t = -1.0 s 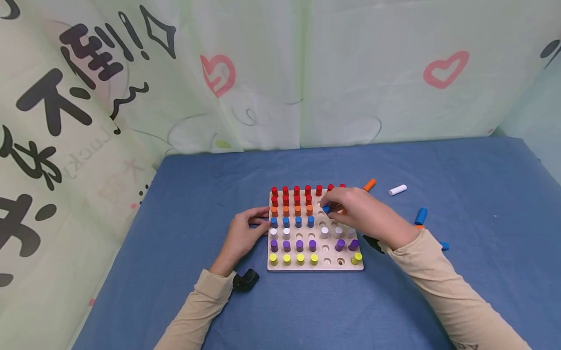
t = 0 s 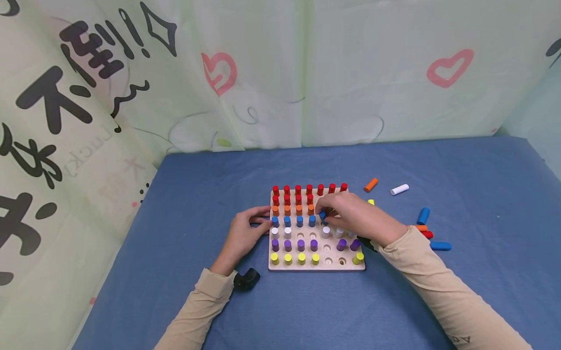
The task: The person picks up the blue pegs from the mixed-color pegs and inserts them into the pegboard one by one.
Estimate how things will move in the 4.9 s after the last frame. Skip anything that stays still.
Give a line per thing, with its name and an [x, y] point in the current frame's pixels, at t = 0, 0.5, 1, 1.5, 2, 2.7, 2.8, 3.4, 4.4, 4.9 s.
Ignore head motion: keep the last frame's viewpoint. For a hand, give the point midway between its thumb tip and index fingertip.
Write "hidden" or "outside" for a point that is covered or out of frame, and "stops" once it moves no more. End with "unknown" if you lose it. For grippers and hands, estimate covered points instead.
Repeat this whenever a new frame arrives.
right hand: [327, 220] [327, 222] [331, 220] [347, 215] [363, 212] [384, 212] [385, 212] [401, 215] [422, 220] [426, 221]

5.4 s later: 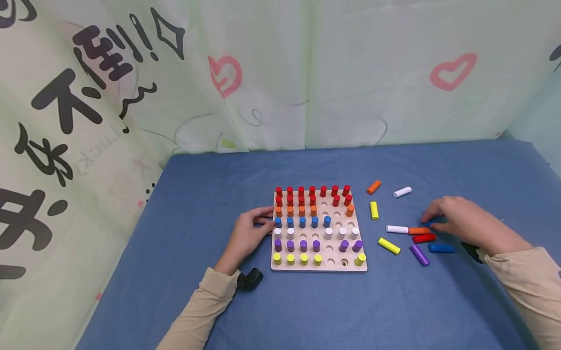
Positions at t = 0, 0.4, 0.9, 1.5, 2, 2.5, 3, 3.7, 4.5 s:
blue peg: [427, 220] [426, 218] [422, 216] [416, 211] [408, 206] [397, 204] [385, 205] [372, 212] [356, 216]
right hand: [431, 226] [430, 225] [425, 219] [416, 213] [408, 210] [399, 208] [387, 210] [375, 215] [360, 218]

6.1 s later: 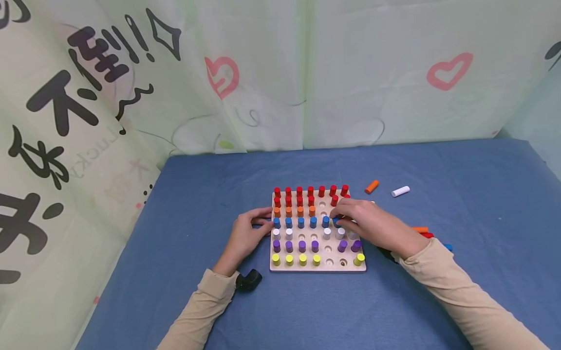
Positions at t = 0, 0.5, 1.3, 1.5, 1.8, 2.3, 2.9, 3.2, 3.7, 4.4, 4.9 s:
right hand: [340, 223] [343, 223] [362, 221] [370, 220] [380, 221] [393, 221] [411, 229] [417, 234] [426, 244] [435, 251] [432, 244]

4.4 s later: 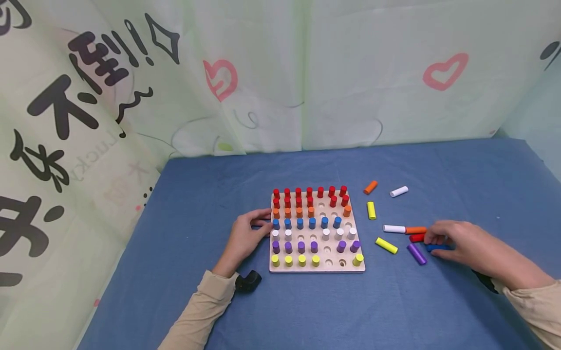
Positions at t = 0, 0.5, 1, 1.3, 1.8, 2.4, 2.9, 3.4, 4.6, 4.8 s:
blue peg: [437, 248] [436, 242] [425, 233] [417, 228] [402, 221] [382, 215] [367, 215] [357, 216] [347, 221] [347, 221]
right hand: [433, 250] [430, 243] [422, 234] [416, 231] [403, 225] [384, 220] [370, 218] [361, 218] [351, 221] [352, 221]

